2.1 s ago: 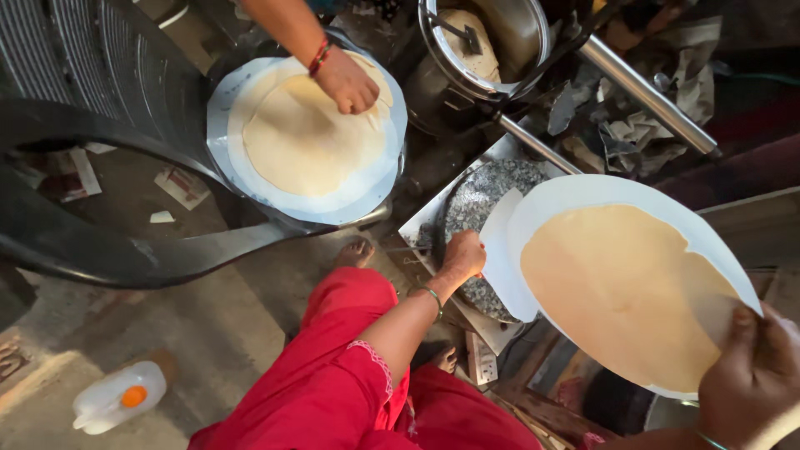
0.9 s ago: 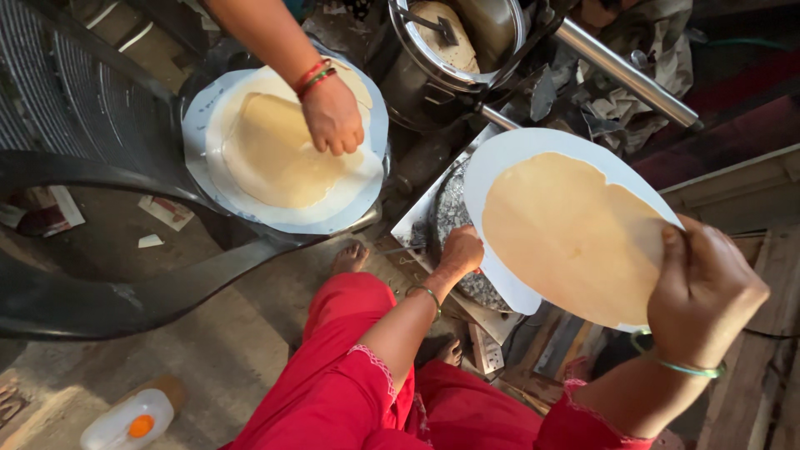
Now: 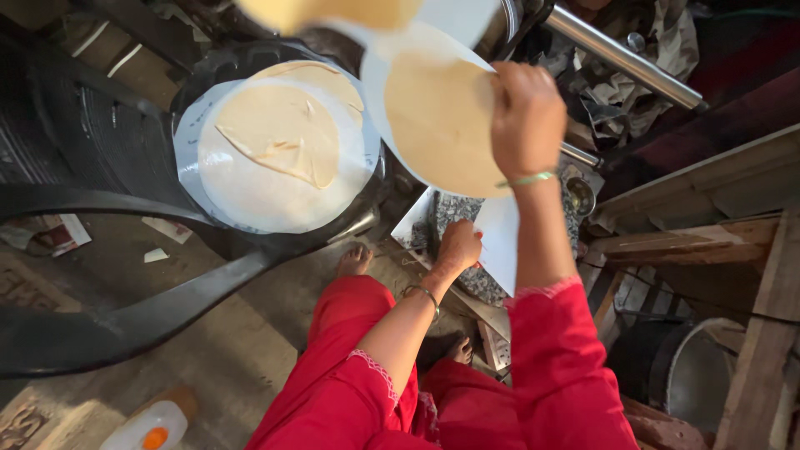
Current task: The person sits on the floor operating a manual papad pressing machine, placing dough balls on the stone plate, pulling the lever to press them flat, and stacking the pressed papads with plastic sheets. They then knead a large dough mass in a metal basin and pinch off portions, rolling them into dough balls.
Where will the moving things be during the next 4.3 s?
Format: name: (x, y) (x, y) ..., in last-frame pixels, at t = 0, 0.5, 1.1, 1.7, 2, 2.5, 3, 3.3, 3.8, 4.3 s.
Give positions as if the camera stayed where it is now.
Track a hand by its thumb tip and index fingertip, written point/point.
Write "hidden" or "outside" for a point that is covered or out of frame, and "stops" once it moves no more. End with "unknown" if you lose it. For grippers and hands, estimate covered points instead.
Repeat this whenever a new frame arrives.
pressed papad on a round plastic sheet: (444, 115) (326, 134) (418, 94) (486, 138) (483, 137) (476, 137) (423, 109) (323, 91) (305, 177) (305, 177)
round translucent plastic sheet: (498, 240) (511, 235) (525, 242) (498, 261) (499, 259) (496, 259) (529, 245) (510, 242) (503, 217) (473, 236)
left hand: (479, 234)/(477, 240) (477, 238)/(471, 242) (483, 237)/(476, 240) (483, 237)/(481, 243) (482, 236)/(480, 245) (483, 236)/(482, 244) (485, 238)/(482, 247) (479, 238)/(477, 245) (469, 254)/(472, 252) (450, 248)/(431, 250)
right hand: (500, 82)/(497, 69) (395, 114)/(390, 99) (481, 108)/(479, 91) (550, 125)/(549, 118) (552, 127)/(550, 120) (541, 130)/(541, 123) (488, 99)/(489, 86) (367, 171)/(357, 148) (477, 258)/(476, 244) (570, 253)/(570, 254)

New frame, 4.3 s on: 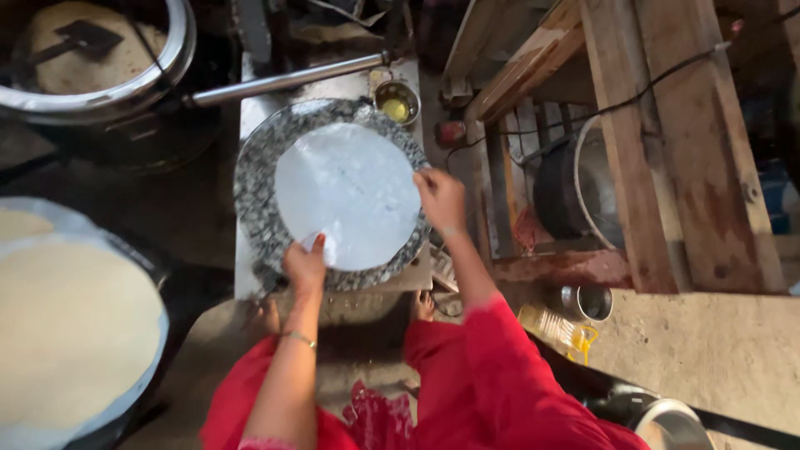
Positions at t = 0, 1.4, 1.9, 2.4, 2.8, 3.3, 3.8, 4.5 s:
left hand: (324, 236)/(310, 249) (257, 235)/(239, 226) unknown
right hand: (410, 171)/(414, 169) (307, 257)/(316, 194) (668, 381)/(652, 378) outside outside outside outside outside

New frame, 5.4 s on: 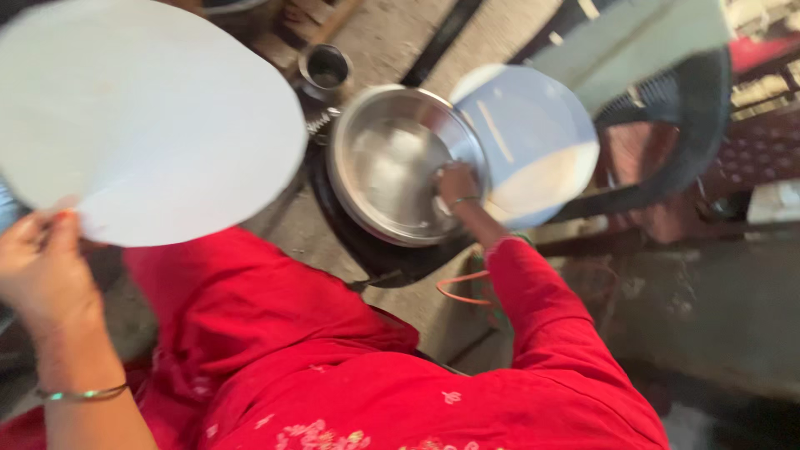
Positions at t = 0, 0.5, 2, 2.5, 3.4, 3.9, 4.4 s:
round translucent plastic sheet: (144, 119) outside outside outside stops
pale piece of papad dough: (442, 175) (137, 124) outside stops
left hand: (77, 215)/(77, 214) outside outside outside outside unknown
right hand: (431, 177)/(442, 168) (144, 128)/(131, 121) outside outside (14, 158)/(2, 206) (16, 182)/(7, 226) (51, 69)/(34, 105)

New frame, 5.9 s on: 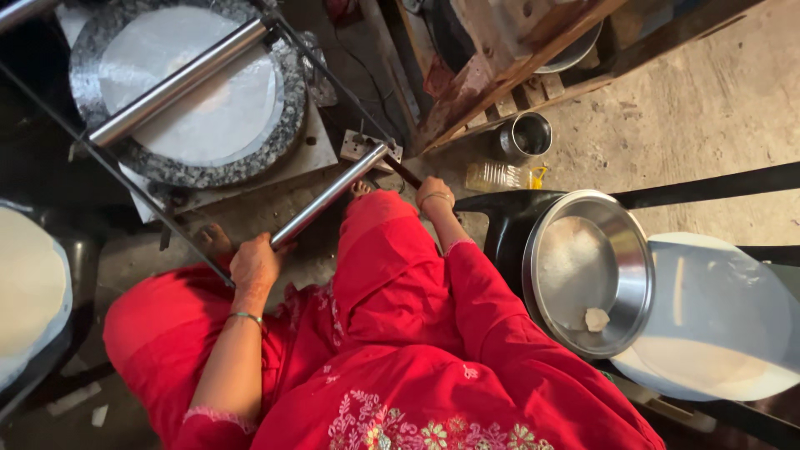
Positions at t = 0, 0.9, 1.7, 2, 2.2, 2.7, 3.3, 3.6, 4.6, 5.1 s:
thin dark side lever of the press: (405, 172) (403, 178) (404, 186) (403, 186) (403, 189) (396, 191) (442, 183) (441, 184) (430, 176) (430, 176)
left hand: (294, 246)/(272, 243) (300, 234)/(276, 238) (298, 225)/(275, 232) (292, 230)/(269, 240) (290, 232)/(267, 242) (292, 231)/(269, 240) stops
right hand: (423, 187)/(424, 188) (408, 197)/(426, 195) (416, 212)/(424, 206) (422, 217)/(427, 214) (421, 217)/(425, 214) (418, 216)/(423, 213) (481, 194)/(481, 190) (481, 191)/(483, 189) (250, 109)/(251, 103) (263, 82)/(272, 58)

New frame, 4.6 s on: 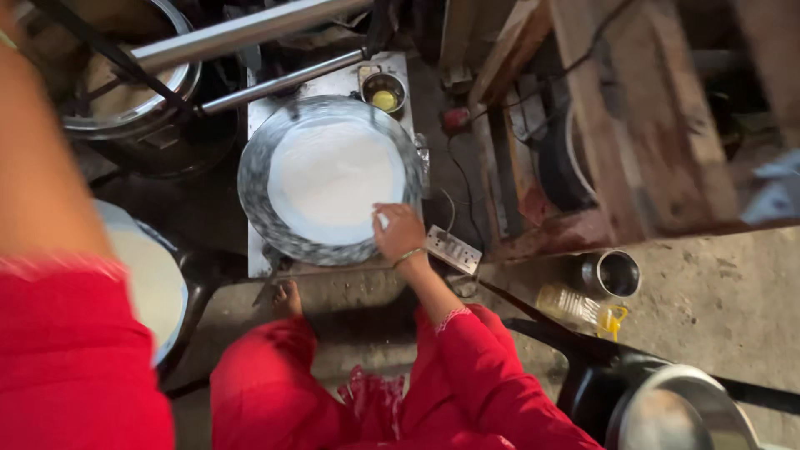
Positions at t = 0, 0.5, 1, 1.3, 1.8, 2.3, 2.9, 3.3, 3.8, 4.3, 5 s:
round translucent plastic sheet: hidden hidden hidden (332, 182) (332, 182) (332, 182) (338, 174) (323, 139) (75, 262) (119, 303) (119, 303)
round translucent plastic sheet: (336, 179) (336, 179) (329, 181) (300, 173) (204, 250) (220, 259) (221, 236) (247, 226) (316, 182) (329, 179) (338, 182)
pale piece of papad dough: (338, 177) (338, 177) (338, 177) (338, 177) (338, 177) (338, 177) (338, 177) (321, 146) (83, 264) (118, 304) (118, 304)
right hand: (377, 214)/(378, 208) (389, 187)/(403, 170) (380, 199)/(385, 198) (329, 238)/(326, 231) (349, 217)/(346, 207) (346, 223)/(343, 212) (328, 242)/(324, 215) (337, 152)/(337, 149) (146, 337)/(109, 323) (388, 145)/(391, 142) (347, 122)/(341, 112)

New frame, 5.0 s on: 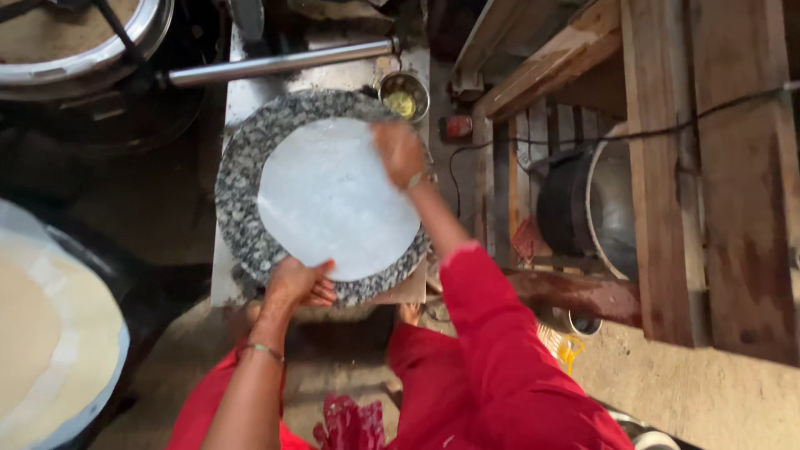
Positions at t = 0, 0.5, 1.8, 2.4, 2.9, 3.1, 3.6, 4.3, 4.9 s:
round translucent plastic sheet: hidden hidden outside outside outside outside (606, 436) (623, 437) (636, 440)
left hand: (328, 262)/(324, 275) (289, 245)/(282, 274) outside outside outside outside/(601, 444) (547, 431)/(548, 430) (548, 431)/(551, 428) (547, 427)/(553, 424)
right hand: (365, 133)/(358, 117) (284, 202)/(301, 145) outside outside outside outside outside outside outside

